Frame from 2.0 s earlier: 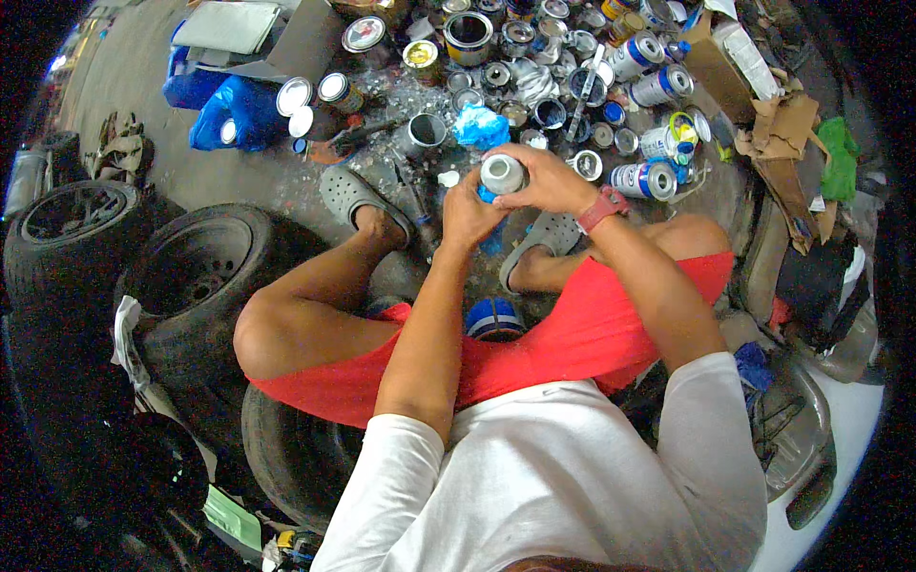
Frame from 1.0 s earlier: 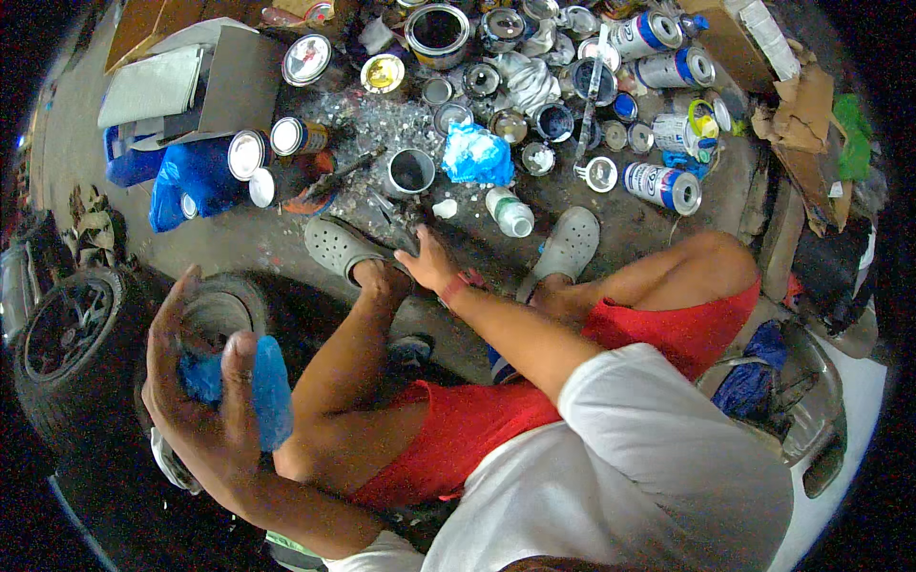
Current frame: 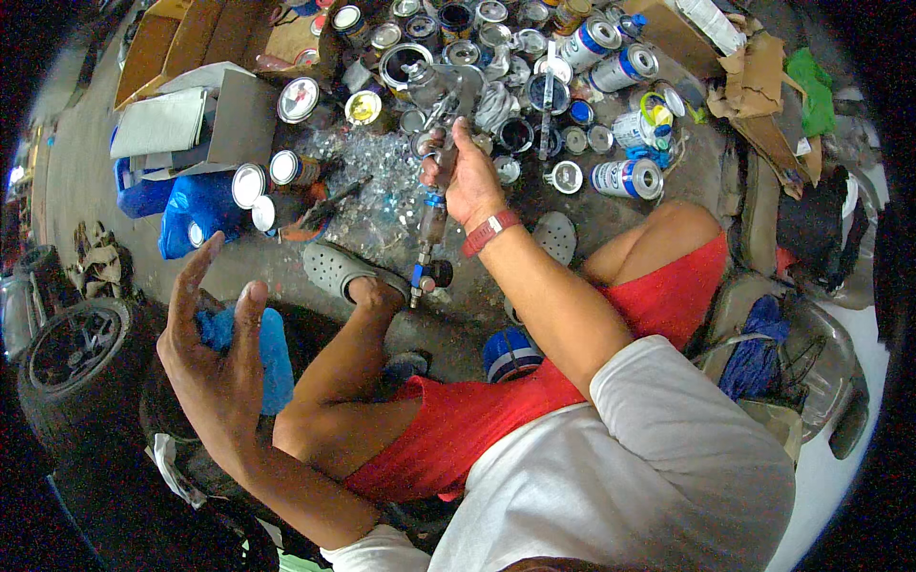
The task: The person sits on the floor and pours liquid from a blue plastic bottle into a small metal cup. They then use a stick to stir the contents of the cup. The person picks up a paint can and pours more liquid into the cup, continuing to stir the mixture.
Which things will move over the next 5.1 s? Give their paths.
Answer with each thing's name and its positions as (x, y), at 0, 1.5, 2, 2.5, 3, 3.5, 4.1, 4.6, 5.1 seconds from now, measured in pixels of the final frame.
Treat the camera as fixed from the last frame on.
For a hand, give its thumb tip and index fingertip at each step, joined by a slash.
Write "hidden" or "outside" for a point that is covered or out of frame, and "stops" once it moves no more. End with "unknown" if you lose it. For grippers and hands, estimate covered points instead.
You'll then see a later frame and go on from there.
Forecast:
clear plastic bottle with green label: (505, 170) (505, 170) (505, 170) (505, 170) (505, 170) (505, 170) (505, 170) (465, 230) (425, 268)
blue straining cloth: (263, 355) (279, 327) (295, 317) (298, 268) (299, 279) (298, 290) (319, 276) (360, 258) (368, 271)
spray gun with metal cup: (444, 117) (485, 103) (502, 99) (484, 107) (373, 244) (389, 232) (423, 325) stops
left hand: (249, 283)/(212, 241) (259, 319)/(216, 233) (266, 322)/(228, 227) (277, 258)/(247, 209) (278, 268)/(253, 217) (278, 287)/(248, 239) (305, 270)/(289, 239) (342, 257)/(335, 237) (360, 253)/(345, 231)
right hand: (462, 119)/(435, 137) (439, 122)/(469, 115) (453, 118)/(482, 115) (436, 127)/(462, 124) (392, 271)/(384, 248) (397, 270)/(405, 253) (460, 266)/(486, 240) (451, 246)/(467, 203) (440, 282)/(404, 215)

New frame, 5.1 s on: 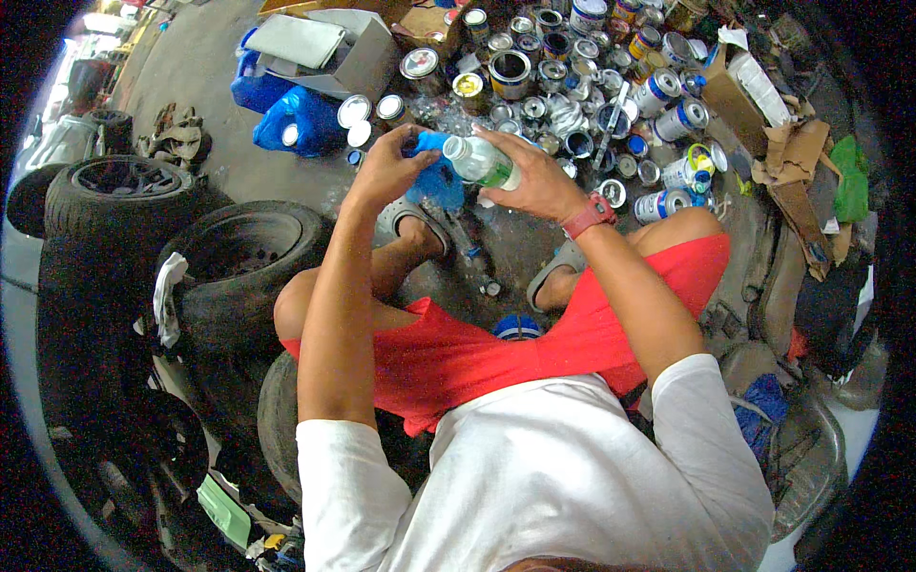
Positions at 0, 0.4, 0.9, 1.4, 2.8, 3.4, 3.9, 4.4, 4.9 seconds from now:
clear plastic bottle with green label: (484, 162) (496, 171) (484, 176) (485, 179) (475, 165) (486, 160) (494, 172) (502, 170) (503, 165)
blue straining cloth: (437, 173) (443, 168) (449, 179) (449, 182) (448, 172) (465, 144) (477, 164) (487, 172) (495, 169)
left hand: (437, 154)/(432, 139) (438, 157)/(425, 141) (445, 160)/(446, 151) (450, 162)/(450, 153) (442, 155)/(454, 136) (467, 144)/(453, 145) (476, 162)/(470, 174) (483, 167)/(486, 181) (490, 170)/(496, 182)
right hand: (488, 192)/(481, 130) (492, 203)/(492, 153) (494, 205)/(472, 138) (497, 207)/(476, 150) (479, 194)/(474, 139) (487, 184)/(491, 133) (513, 179)/(500, 152) (513, 175)/(506, 155) (511, 170)/(499, 152)

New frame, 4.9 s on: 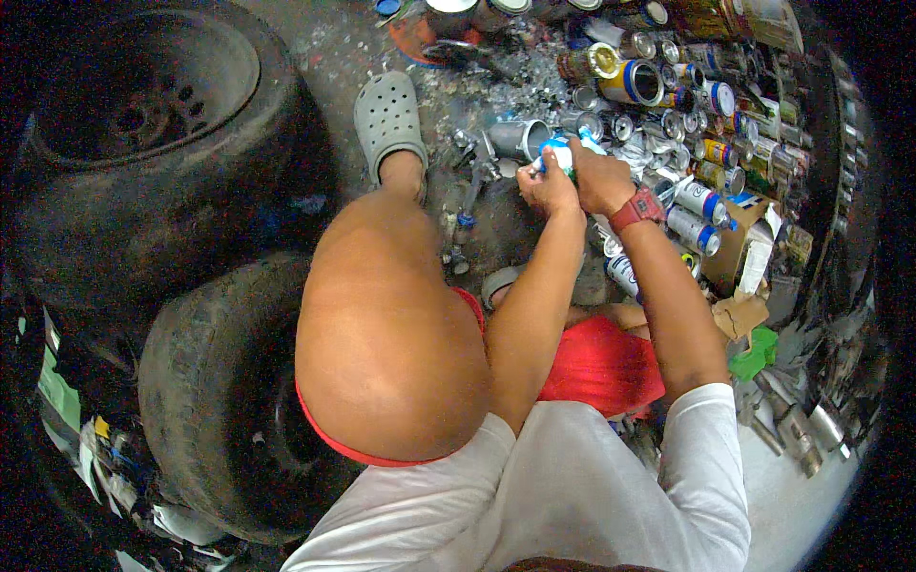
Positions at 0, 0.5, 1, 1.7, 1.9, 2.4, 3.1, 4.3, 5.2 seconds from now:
clear plastic bottle with green label: (567, 160) (576, 146) stops
blue straining cloth: (551, 153) (563, 137) stops
left hand: (546, 150)/(539, 163) (555, 138)/(552, 153) stops
right hand: (577, 179)/(579, 150) (597, 160)/(590, 132) (590, 157)/(584, 129) (595, 156)/(583, 126) (594, 156)/(582, 124) (591, 153)/(579, 121) (591, 145)/(579, 118) (585, 144)/(577, 119) (595, 145)/(584, 121)

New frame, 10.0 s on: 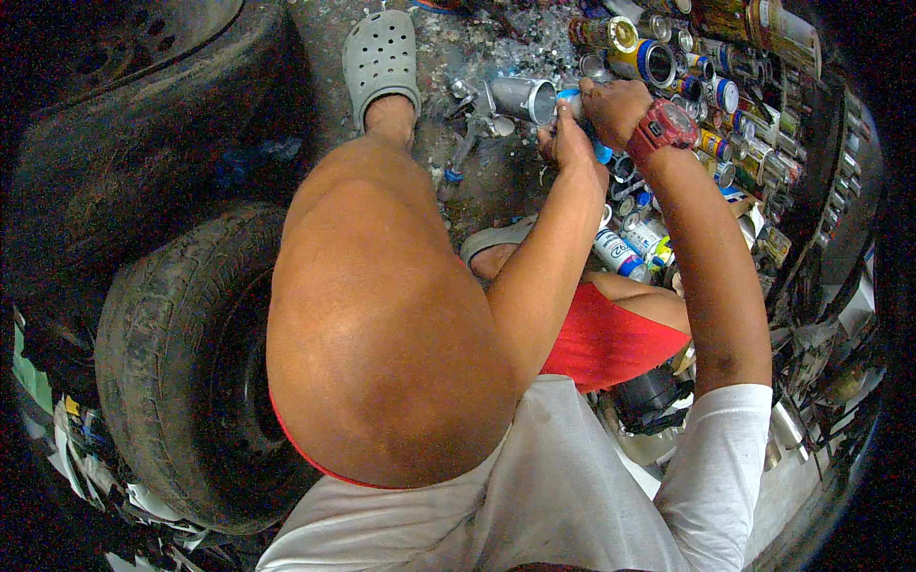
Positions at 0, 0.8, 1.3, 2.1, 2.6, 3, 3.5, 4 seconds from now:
left hand: (558, 100)/(556, 107) (558, 99)/(557, 106) (558, 100)/(560, 106) (559, 98)/(564, 108) (559, 102)/(561, 107) (558, 98)/(566, 110) (557, 102)/(578, 94) (553, 100)/(577, 93)
right hand: (599, 109)/(596, 90) (597, 108)/(595, 90) (595, 106)/(594, 91) (596, 108)/(594, 89) (595, 110)/(595, 91) (594, 109)/(593, 90) (580, 109)/(586, 97) (573, 111)/(579, 96)

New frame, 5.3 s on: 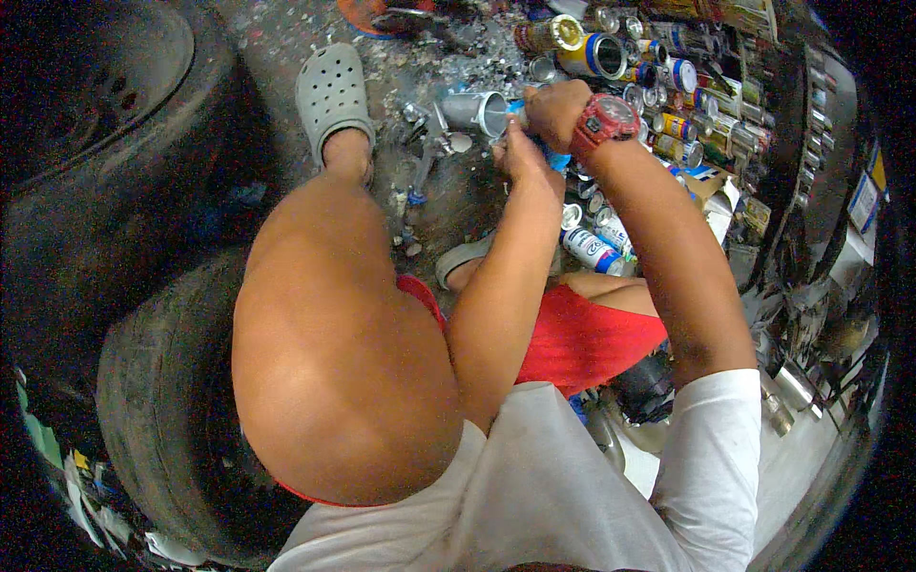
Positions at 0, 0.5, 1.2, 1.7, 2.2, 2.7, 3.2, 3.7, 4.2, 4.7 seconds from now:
right hand: (532, 117)/(541, 101) (541, 115)/(545, 98) (561, 119)/(548, 95) stops

